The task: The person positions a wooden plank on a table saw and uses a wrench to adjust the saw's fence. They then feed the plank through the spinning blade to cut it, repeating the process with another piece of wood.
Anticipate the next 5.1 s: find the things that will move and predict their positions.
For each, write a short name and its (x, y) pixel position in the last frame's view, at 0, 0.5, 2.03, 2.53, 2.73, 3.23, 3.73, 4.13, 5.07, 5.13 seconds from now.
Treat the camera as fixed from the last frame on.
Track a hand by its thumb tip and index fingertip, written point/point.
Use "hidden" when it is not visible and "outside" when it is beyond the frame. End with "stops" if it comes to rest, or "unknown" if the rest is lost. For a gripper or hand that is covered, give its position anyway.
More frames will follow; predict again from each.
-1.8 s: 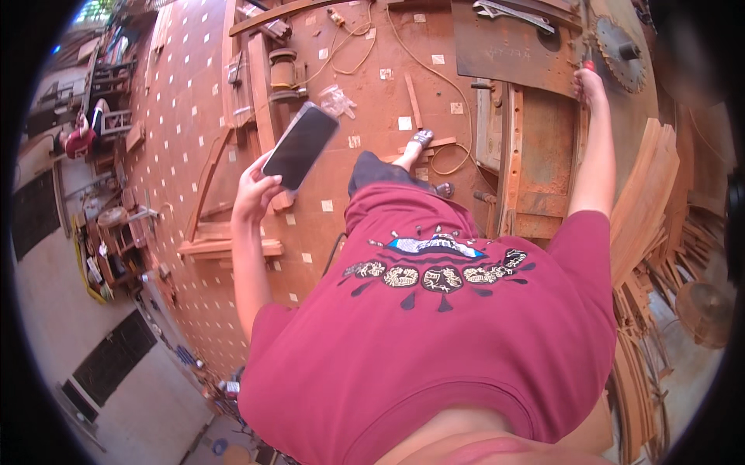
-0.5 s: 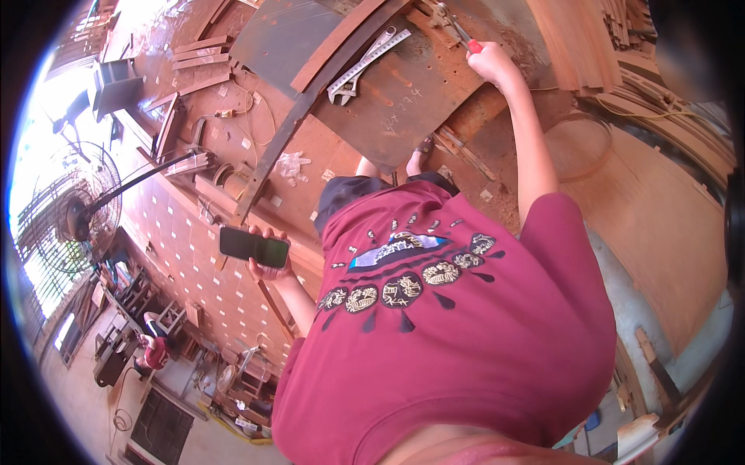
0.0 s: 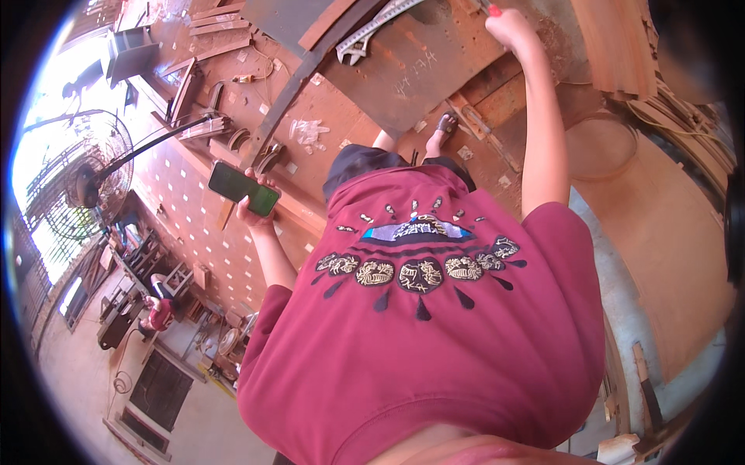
black smartphone: (243, 188) (273, 189) hidden hidden hidden hidden hidden hidden hidden hidden
sliding metal saw table with long fence bar and red-handled clamp: (378, 37) (330, 11) (360, 14) (386, 34) (388, 38) (387, 28) (378, 9) (369, 0) outside (361, 0)
short reddish wooden plank: (327, 21) (268, 5) outside (369, 1) (364, 10) outside outside outside outside outside
left hand: (247, 199)/(250, 170) (284, 194)/(283, 186) (300, 192)/(338, 172) (297, 163)/(332, 144) (332, 177)/(354, 149) (365, 169)/(373, 170) (326, 124)/(303, 105) (281, 93)/(258, 74) (280, 82)/(263, 60) (275, 88)/(260, 67)
right hand: (488, 17)/(493, 25) outside outside (507, 38)/(505, 33) (508, 42)/(505, 36) (506, 31)/(500, 30) (495, 10)/(497, 22) (494, 1)/(495, 12) (506, 6)/(508, 14) (499, 5)/(503, 14)

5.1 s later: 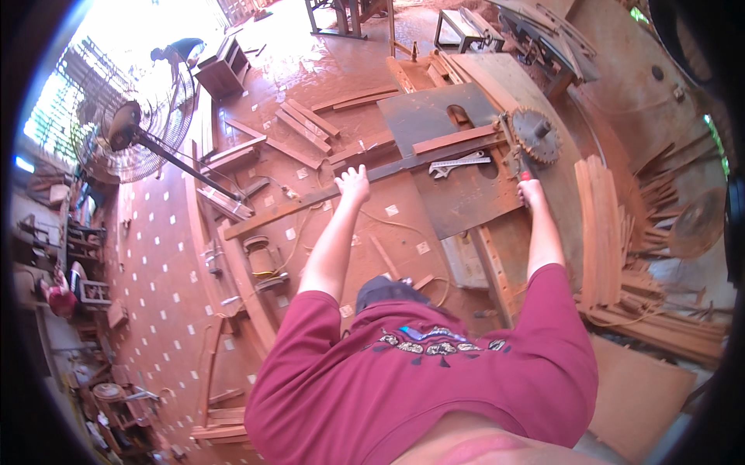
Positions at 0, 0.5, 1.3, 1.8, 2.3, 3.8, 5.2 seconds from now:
sliding metal saw table with long fence bar and red-handled clamp: (452, 157) (451, 159) (460, 185) (456, 178) (428, 131) (415, 101) (473, 206)
short reddish wooden plank: (455, 138) (455, 142) (468, 174) (464, 168) (431, 116) (411, 85) hidden
left hand: (362, 185)/(361, 164) (371, 197)/(365, 194) (392, 222)/(386, 222) (390, 217)/(381, 215) (359, 161)/(355, 158) (345, 127)/(340, 125) (386, 218)/(376, 211)
right hand: (518, 184)/(519, 189) (520, 186)/(524, 191) (532, 215)/(535, 220) (524, 209)/(529, 215) (491, 151)/(495, 157) (473, 118)/(476, 120) (527, 207)/(529, 212)

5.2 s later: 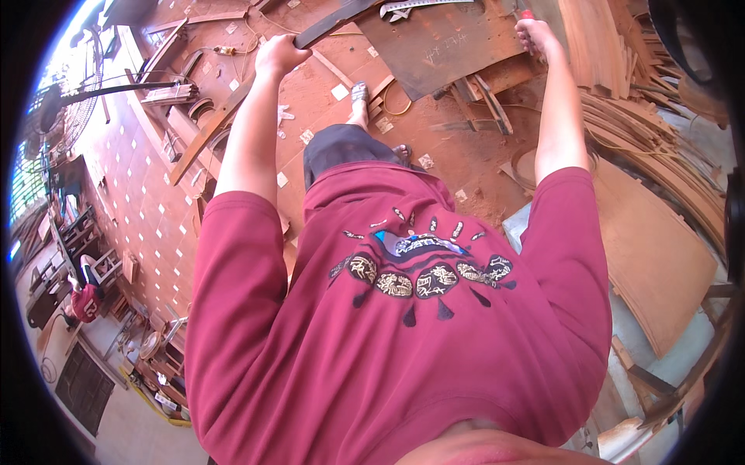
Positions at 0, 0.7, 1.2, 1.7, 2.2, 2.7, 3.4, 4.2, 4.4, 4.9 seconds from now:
sliding metal saw table with long fence bar and red-handled clamp: (431, 17) outside outside outside outside outside outside outside outside outside
left hand: (308, 52)/(297, 46) (268, 8)/(259, 6) outside outside outside (290, 26)/(282, 25) (309, 49)/(303, 47) (303, 41)/(297, 36) (297, 42)/(289, 38) (290, 34)/(282, 28)
right hand: (515, 25)/(518, 31) outside outside outside outside outside/(499, 4) (520, 26)/(522, 33) (513, 15)/(517, 19) (499, 12)/(500, 19) (492, 4)/(492, 12)

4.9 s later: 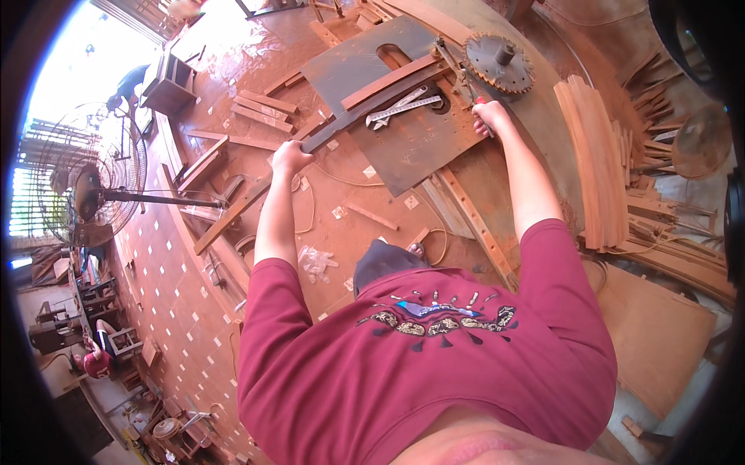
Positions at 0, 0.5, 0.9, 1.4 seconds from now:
sliding metal saw table with long fence bar and red-handled clamp: (393, 100) (393, 104) (394, 97) (419, 122)
short reddish wooden plank: (389, 79) (389, 80) (390, 76) (414, 101)
left hand: (311, 156)/(305, 150) (311, 157)/(305, 149) (309, 151)/(301, 145) (333, 176)/(322, 170)
right hand: (473, 111)/(475, 118) (475, 109)/(478, 119) (470, 99)/(478, 102) (499, 131)/(501, 128)

